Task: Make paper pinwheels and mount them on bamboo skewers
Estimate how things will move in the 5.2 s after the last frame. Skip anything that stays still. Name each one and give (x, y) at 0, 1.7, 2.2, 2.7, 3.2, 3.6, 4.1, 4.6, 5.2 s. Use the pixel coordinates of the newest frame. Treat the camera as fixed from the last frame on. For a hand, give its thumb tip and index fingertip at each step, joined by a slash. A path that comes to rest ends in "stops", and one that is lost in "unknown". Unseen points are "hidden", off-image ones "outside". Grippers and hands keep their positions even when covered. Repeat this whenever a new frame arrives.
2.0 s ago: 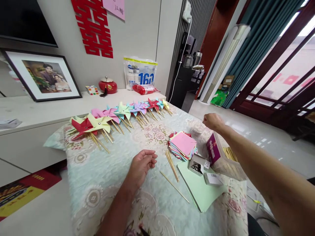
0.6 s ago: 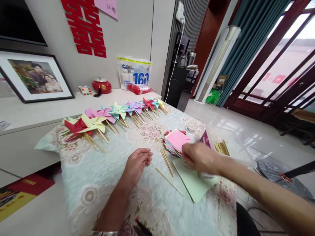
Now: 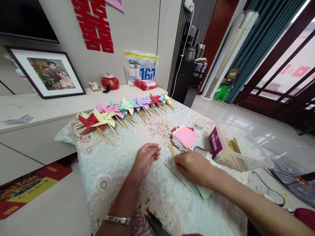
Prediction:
pink paper square: (186, 136) (186, 136) (186, 136) (185, 133) (187, 132) (189, 126) (154, 151) (152, 157) (151, 159)
left hand: (159, 149)/(157, 146) (160, 150)/(158, 147) (161, 149)/(160, 147) (161, 149)/(159, 147) (161, 150)/(159, 148) (161, 150)/(159, 148) (149, 140)/(155, 144) (145, 157)/(142, 147) (144, 156)/(141, 147)
right hand: (179, 162)/(180, 166) (191, 146)/(186, 139) (189, 142)/(188, 137) (187, 141)/(188, 140) (190, 136)/(189, 141) (194, 131)/(193, 133) (162, 157)/(160, 155) (168, 164)/(161, 156) (155, 174)/(153, 150)

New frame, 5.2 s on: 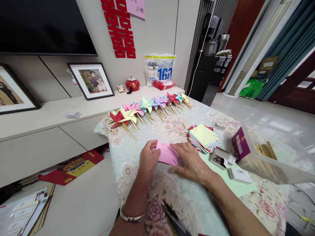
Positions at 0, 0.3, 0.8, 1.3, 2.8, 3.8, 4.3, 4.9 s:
left hand: (161, 151)/(159, 142) (161, 151)/(160, 143) (163, 150)/(163, 143) (164, 157)/(165, 152) (163, 157)/(164, 157) (160, 160)/(163, 155) (160, 161)/(162, 153) (163, 153)/(154, 142)
right hand: (171, 169)/(170, 146) (180, 166)/(167, 145) (179, 160)/(168, 150) (176, 158)/(171, 145) (174, 156)/(172, 158) (176, 158)/(172, 152) (176, 158)/(174, 149) (177, 153)/(176, 142)

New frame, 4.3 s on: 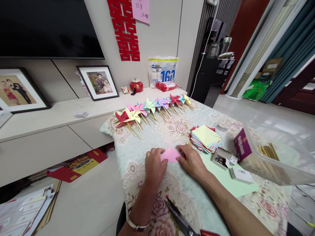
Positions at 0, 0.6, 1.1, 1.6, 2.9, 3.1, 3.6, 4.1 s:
pink paper square: (170, 155) (172, 148) (169, 147) (174, 155) (174, 151) (174, 153) (171, 157) (169, 157)
left hand: (163, 159)/(165, 152) (166, 152)/(157, 141) (171, 149)/(170, 149) (173, 152)/(172, 153) (174, 155)/(173, 153) (173, 155)/(172, 152) (166, 154)/(161, 146) (166, 156)/(161, 147)
right hand: (179, 157)/(176, 148) (179, 152)/(179, 142) (174, 155)/(173, 146) (178, 150)/(177, 146) (178, 153)/(177, 150) (178, 153)/(176, 144) (177, 157)/(173, 152) (178, 164)/(170, 166)

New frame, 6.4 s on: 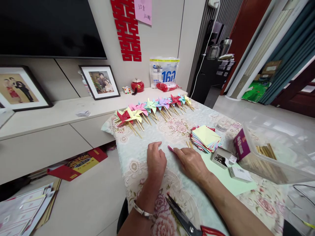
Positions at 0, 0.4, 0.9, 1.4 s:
pink paper square: (171, 149) (177, 146) (155, 144) (148, 145)
left hand: (159, 150)/(162, 143) (173, 152)/(168, 142) (157, 144)/(154, 145) (148, 144)/(147, 146)
right hand: (181, 157)/(174, 151) (186, 147)/(182, 141) (188, 151)/(184, 148) (167, 150)/(166, 150)

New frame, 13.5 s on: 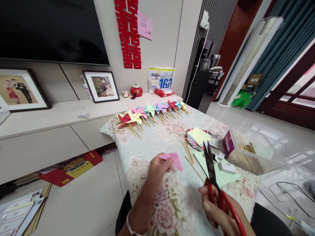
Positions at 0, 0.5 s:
pink paper square: (172, 160) (176, 210)
red-handled scissors: (212, 176) (206, 188)
left hand: (175, 158)/(171, 161) (180, 208)/(178, 213)
right hand: (202, 201)/(198, 193) (188, 211)/(190, 192)

